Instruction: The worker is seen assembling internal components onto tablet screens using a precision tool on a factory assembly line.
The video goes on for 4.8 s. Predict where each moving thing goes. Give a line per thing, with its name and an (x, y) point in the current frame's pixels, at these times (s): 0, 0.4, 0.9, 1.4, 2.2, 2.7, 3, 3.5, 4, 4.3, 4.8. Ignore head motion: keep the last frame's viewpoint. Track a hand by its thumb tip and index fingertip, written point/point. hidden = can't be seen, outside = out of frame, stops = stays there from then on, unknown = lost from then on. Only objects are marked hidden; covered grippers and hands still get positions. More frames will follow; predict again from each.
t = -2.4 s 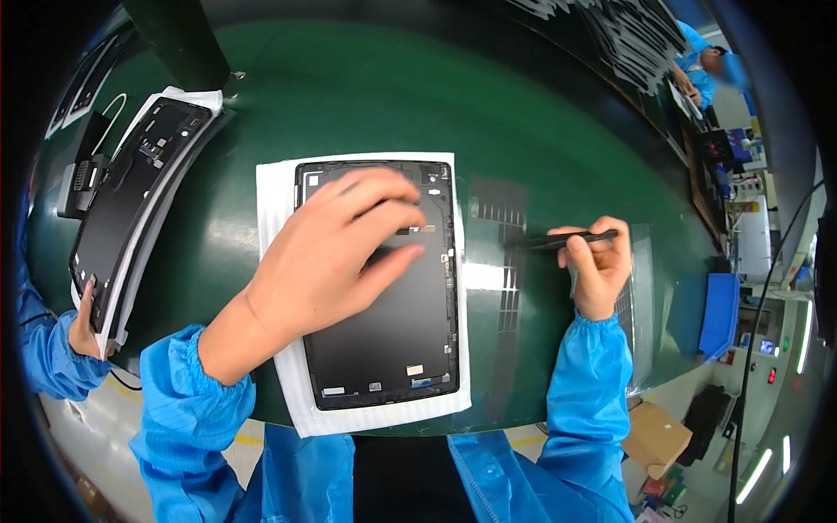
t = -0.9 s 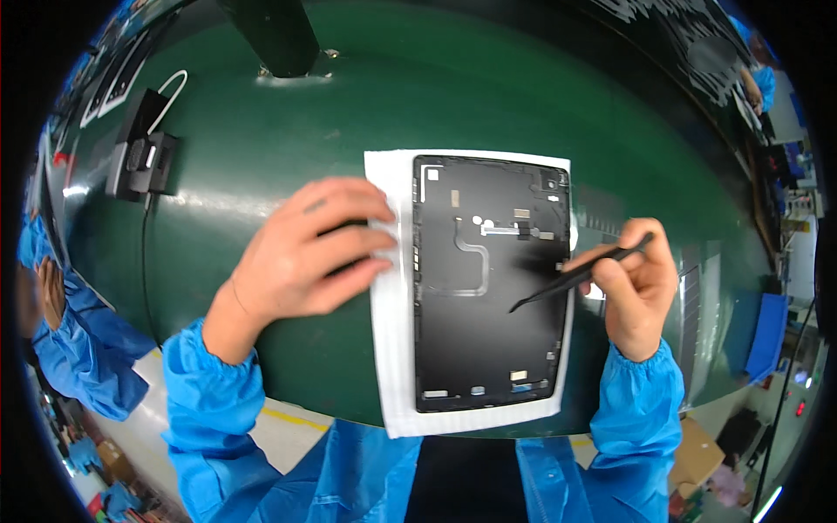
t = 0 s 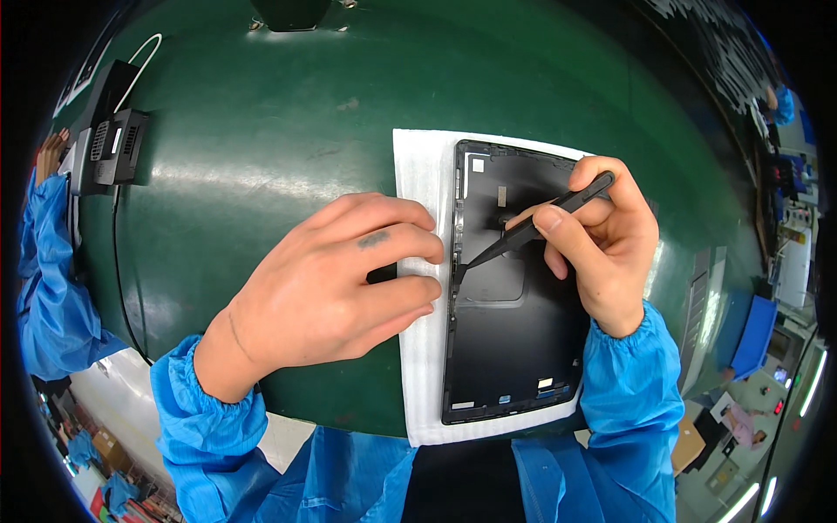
black tweezers: (539, 221) (539, 217) (538, 214) (536, 213) (527, 236) (542, 204) (546, 187) (680, 246) (665, 223) (666, 227) (672, 227)
left hand: (411, 308)/(416, 293) (412, 308)/(422, 291) (403, 305)/(442, 292) (403, 308)/(444, 291) (404, 290)/(425, 274) (408, 283)/(446, 281) (406, 272)/(439, 259) (535, 282)/(570, 274) (606, 250)/(621, 205) (605, 257)/(622, 211) (604, 257)/(622, 217)
right hand: (537, 210)/(564, 174) (533, 210)/(560, 174) (532, 211)/(555, 177) (524, 213)/(551, 180) (512, 241)/(539, 208) (531, 206)/(558, 173) (547, 188)/(563, 159) (684, 246)/(693, 233) (662, 222)/(674, 210) (664, 227)/(676, 215) (669, 227)/(679, 215)

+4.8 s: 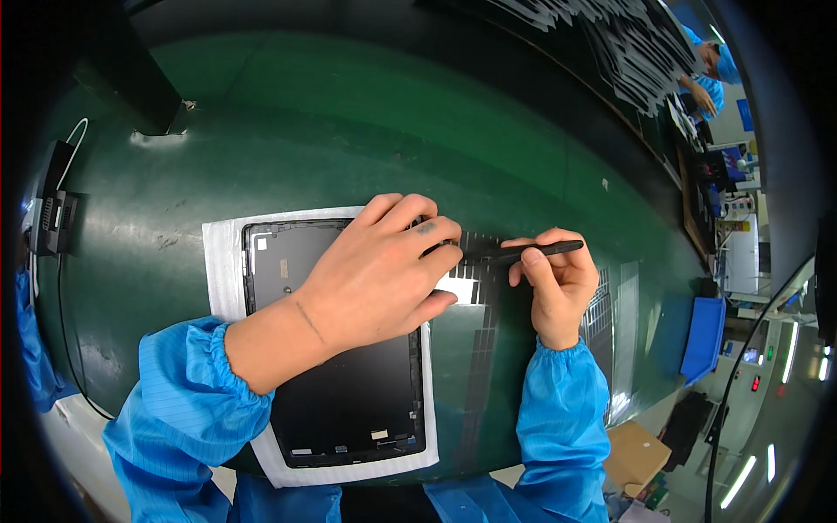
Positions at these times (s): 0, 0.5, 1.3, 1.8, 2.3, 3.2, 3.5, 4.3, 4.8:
black tweezers: (526, 251) (523, 249) (526, 252) (524, 250) (500, 249) (340, 205) (339, 207) (313, 207) (312, 209)
small black adhesive strip: hidden hidden (460, 268) (460, 268) (452, 269) (262, 251) (262, 252) (252, 266) (251, 265)
left hand: (437, 299)/(449, 254) (440, 297)/(448, 255) (440, 298)/(449, 258) (446, 271)/(449, 258) (435, 271)/(441, 255) (247, 346)/(258, 335) (246, 331)/(260, 316) (231, 296)/(237, 266) (231, 296)/(237, 265)
right hand: (522, 252)/(534, 236) (523, 250)/(532, 235) (523, 250)/(537, 233) (529, 246)/(542, 232) (520, 242)/(530, 232) (344, 192)/(353, 176) (344, 190)/(353, 175) (306, 198)/(335, 160) (303, 204)/(328, 164)

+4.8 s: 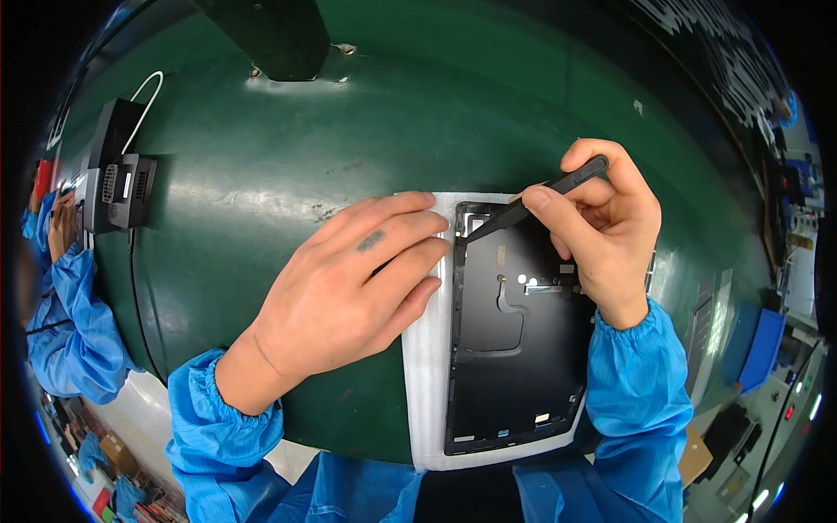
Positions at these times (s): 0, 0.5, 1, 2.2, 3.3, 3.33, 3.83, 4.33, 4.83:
black tweezers: (536, 200) (533, 198) (532, 194) (535, 193) (534, 187) (535, 188) (527, 206) (543, 173) (546, 159)
left hand: (413, 281)/(437, 250) (411, 280)/(443, 251) (405, 286)/(452, 263) (403, 289)/(451, 267) (407, 282)/(440, 260) (409, 281)/(435, 259) (412, 276)/(423, 259) (394, 267)/(444, 254) (420, 235)/(450, 231)
right hand: (527, 193)/(555, 157) (526, 191)/(552, 157) (522, 188)/(549, 159) (527, 185)/(551, 157) (523, 184)/(549, 161) (523, 184)/(550, 162) (514, 205)/(538, 177) (543, 171)/(564, 151) (551, 152)/(562, 138)

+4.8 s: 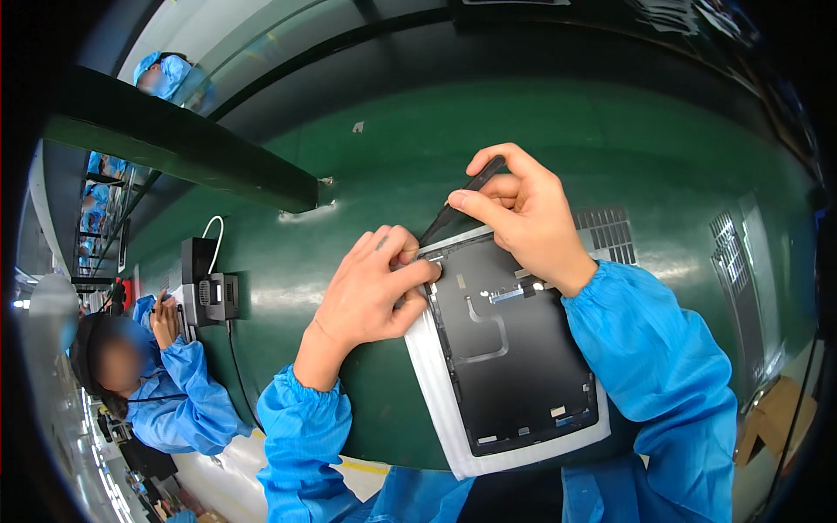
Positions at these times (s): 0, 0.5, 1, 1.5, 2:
black tablet housing: (510, 344) (510, 344) (506, 346) (466, 272) (434, 77)
white foam sheet: (502, 350) (502, 350) (495, 354) (461, 285) (438, 85)
black tweezers: (460, 201) (461, 198) (469, 181) (609, 172) (638, 181)
left hand: (410, 287)/(427, 277) (395, 284)/(397, 266) (404, 333)/(400, 337) (390, 288)/(353, 251) (413, 182)/(403, 161)
right hand: (457, 197)/(470, 179) (457, 199)/(468, 180) (458, 181)/(474, 162) (625, 147)/(608, 110) (644, 172)/(631, 151)

